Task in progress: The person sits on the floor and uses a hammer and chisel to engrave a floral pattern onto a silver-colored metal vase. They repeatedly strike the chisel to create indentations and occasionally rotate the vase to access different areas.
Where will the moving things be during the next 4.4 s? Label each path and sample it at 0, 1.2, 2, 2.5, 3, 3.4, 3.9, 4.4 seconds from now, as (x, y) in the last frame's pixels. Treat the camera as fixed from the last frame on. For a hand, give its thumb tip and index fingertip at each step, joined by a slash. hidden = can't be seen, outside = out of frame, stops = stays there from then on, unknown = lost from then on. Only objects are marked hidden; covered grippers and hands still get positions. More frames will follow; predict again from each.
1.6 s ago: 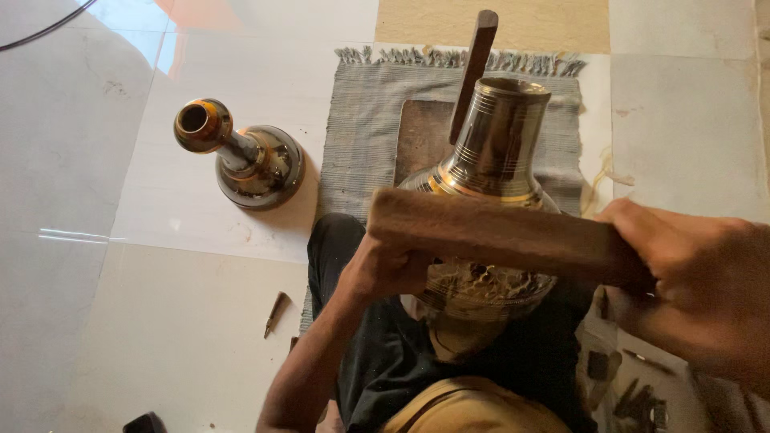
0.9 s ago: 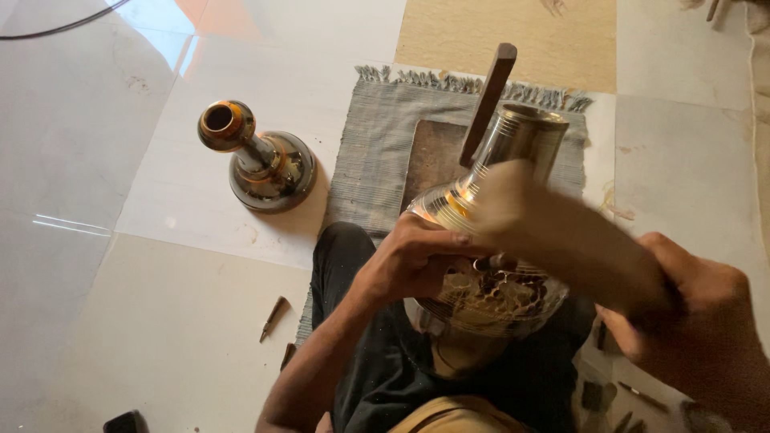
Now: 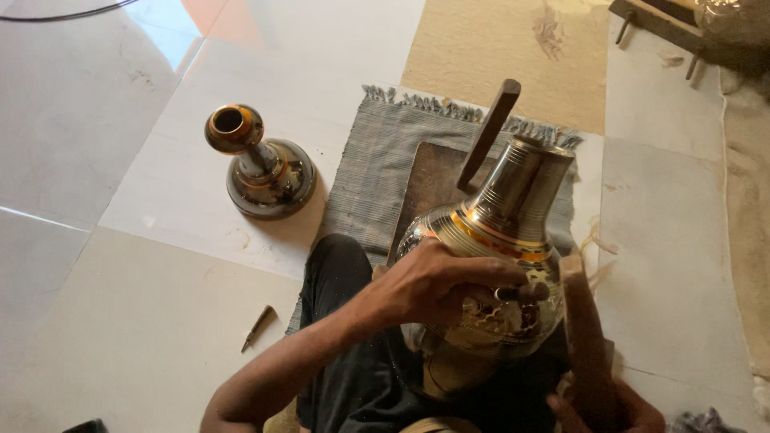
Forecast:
wooden hammering stick: (586, 340) (594, 291) (591, 298) (540, 293) (601, 300) (601, 306) (541, 293) (537, 294)
dark metal engraving chisel: (511, 293) (500, 296) (501, 298) (488, 293) stops
left hand: (474, 295)/(520, 273) (466, 289)/(498, 282) (475, 289)/(500, 282) (473, 283)/(501, 278) (469, 282)/(496, 278) (471, 287)/(495, 282) stops
right hand: (559, 396)/(582, 369) (606, 349)/(631, 319) (593, 341)/(619, 317) (602, 354)/(614, 329) (587, 337)/(615, 302) (587, 341)/(615, 309) (594, 352)/(605, 332) (591, 349)/(608, 316)

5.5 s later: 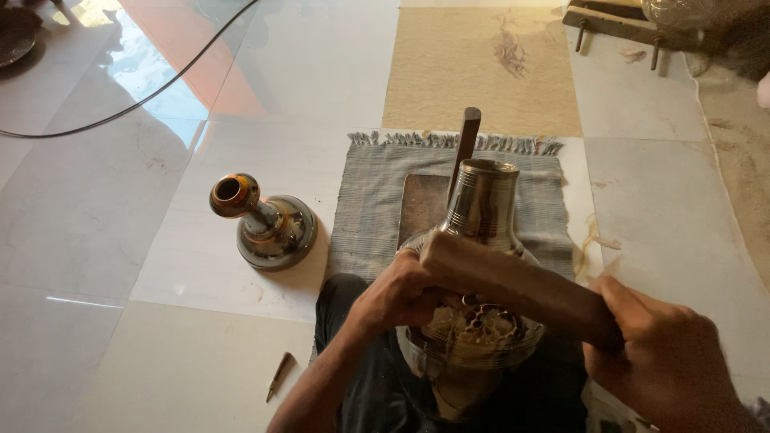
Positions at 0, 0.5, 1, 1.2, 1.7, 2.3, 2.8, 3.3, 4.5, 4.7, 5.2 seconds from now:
wooden hammering stick: (521, 289) (559, 268) (498, 265) (506, 258) (507, 251) (600, 246) (579, 374) (571, 360) (545, 358) (542, 370) (543, 357)
dark metal engraving chisel: (469, 300) (451, 276) (457, 285) (461, 278) (467, 278) (367, 228) (315, 328) (367, 197) (356, 205) (371, 201) (365, 206)
left hand: (454, 287)/(465, 284) (447, 280)/(460, 250) (447, 278)/(463, 270) (450, 279)/(462, 270) (448, 281)/(465, 263) (382, 252)/(376, 227) (331, 336)/(310, 329) (380, 212)/(372, 198) (366, 223)/(361, 201) (378, 218)/(377, 196) (373, 229)/(370, 204)
right hand: (600, 345)/(604, 297) (549, 337)/(568, 319) (567, 301)/(568, 274) (581, 309)/(581, 268) (571, 296)/(580, 278) (564, 290)/(576, 281) (537, 412)/(546, 403) (507, 411)/(512, 396) (517, 388)/(516, 369) (504, 408)/(504, 390) (512, 395)/(509, 377)

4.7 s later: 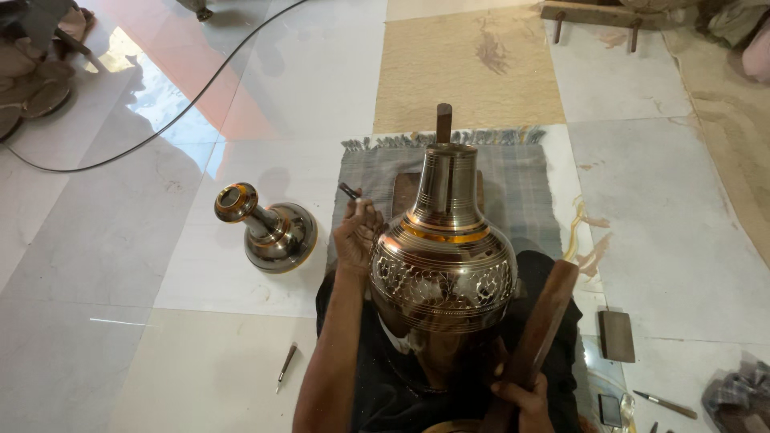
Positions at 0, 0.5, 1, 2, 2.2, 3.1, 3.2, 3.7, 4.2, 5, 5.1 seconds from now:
wooden hammering stick: (534, 343) (531, 329) (553, 335) (573, 332) (597, 350) (672, 335) (585, 325) (710, 354) (604, 322) (627, 325) (690, 359)
dark metal engraving chisel: (354, 196) (348, 201) (337, 230) (522, 319) (520, 320) (521, 309) (522, 309) (524, 310) (522, 313) (520, 317) (523, 321)
left hand: (361, 211)/(359, 191) (356, 222)/(353, 200) (355, 240)/(337, 221) (473, 310)/(508, 299) (476, 309)/(507, 300) (479, 307)/(501, 291) (478, 300)/(504, 289) (474, 305)/(501, 293) (466, 298)/(504, 289) (477, 308)/(502, 299) (478, 307)/(502, 301)
right hand: (499, 381)/(500, 366) (502, 366)/(500, 351) (520, 362)/(520, 357) (578, 386)/(603, 333) (607, 402)/(635, 353) (633, 385)/(648, 357) (636, 391)/(649, 364) (649, 400)/(659, 379) (636, 389)/(633, 364) (644, 378)/(642, 352) (643, 377)/(641, 350)

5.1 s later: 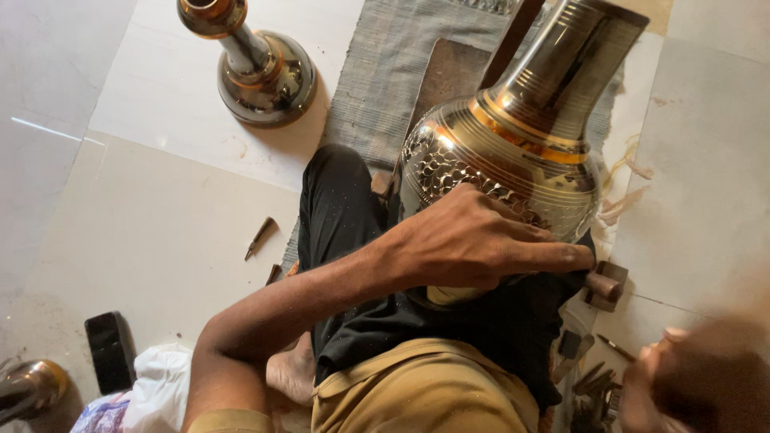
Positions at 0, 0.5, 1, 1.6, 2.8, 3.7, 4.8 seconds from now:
wooden hammering stick: (712, 355) (711, 324) (648, 305) (624, 330) (621, 348) (618, 325) (587, 308)
dark metal engraving chisel: (600, 285) (593, 284) hidden hidden (561, 289) hidden hidden
left hand: (538, 251)/(584, 256) (527, 247)/(581, 254) (520, 242)/(575, 257) (528, 269)/(575, 267) (517, 275)/(556, 263) (507, 271)/(539, 259) (489, 267)/(523, 256)
right hand: (648, 354)/(662, 332) (643, 356)/(662, 331) (647, 349)/(672, 322) (609, 335)/(641, 303) (629, 387)/(655, 345) (640, 380)/(671, 335) (633, 387)/(658, 330)

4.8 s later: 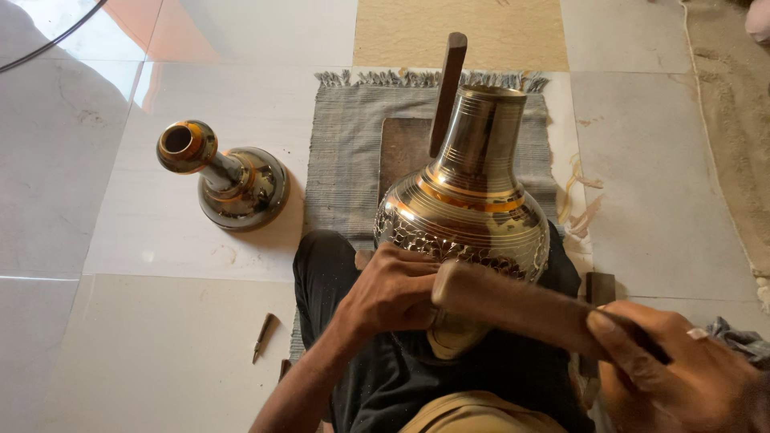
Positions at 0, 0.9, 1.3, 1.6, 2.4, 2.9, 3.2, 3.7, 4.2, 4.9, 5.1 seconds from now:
wooden hammering stick: (541, 314) (562, 324) (551, 323) (596, 299) (518, 289) (519, 262) (498, 285) (534, 277) (534, 296) (524, 281) (524, 276)
dark metal engraving chisel: hidden hidden hidden (414, 258) (466, 258) hidden hidden hidden (464, 267) hidden hidden
left hand: (445, 301)/(466, 285) (444, 296)/(466, 281) (444, 301)/(457, 284) (413, 257)/(424, 254) (481, 267)/(475, 243) (460, 271)/(462, 264) (478, 282)/(457, 254) (490, 277)/(453, 247) (485, 272)/(456, 244) (491, 283)/(465, 253) (487, 289)/(475, 257)
right hand: (602, 375)/(599, 318) (610, 355)/(590, 314) (610, 348)/(587, 302) (620, 327)/(622, 298) (518, 339)/(534, 321) (590, 313)/(597, 269) (613, 314)/(618, 258) (614, 295)/(624, 264) (632, 310)/(631, 270) (616, 315)/(610, 267) (618, 302)/(617, 269)

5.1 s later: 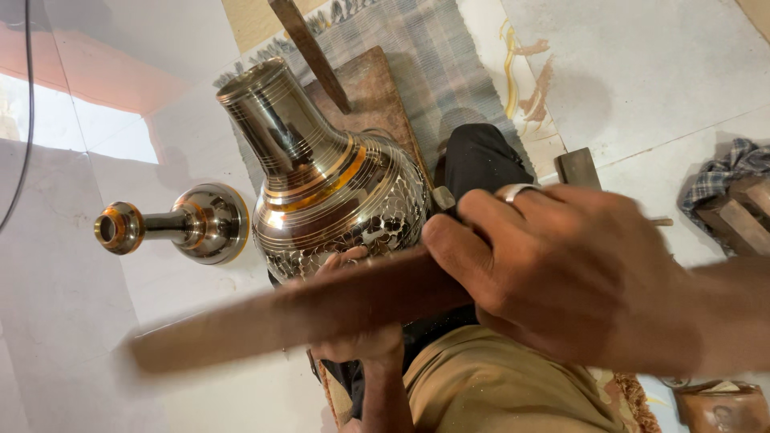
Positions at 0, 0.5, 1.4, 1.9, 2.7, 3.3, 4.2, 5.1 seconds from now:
wooden hammering stick: (313, 313) (316, 311) (279, 352) (299, 374) (311, 326) (303, 373) (294, 360) (410, 179)
dark metal engraving chisel: hidden hidden (342, 277) (340, 285) (342, 288) (344, 289) (346, 286) (290, 286)
left hand: (369, 288)/(328, 272) (375, 269)/(353, 260) (390, 285)/(329, 264) (356, 295)/(330, 265) (382, 287)/(329, 281) (371, 280)/(343, 261) (378, 278)/(337, 261) (328, 279)/(293, 275)
right hand: (476, 266)/(450, 235) (459, 265)/(431, 227) (442, 275)/(419, 245) (464, 295)/(433, 254) (443, 274)/(427, 237) (445, 301)/(425, 263) (443, 299)/(426, 261) (456, 261)/(464, 237)

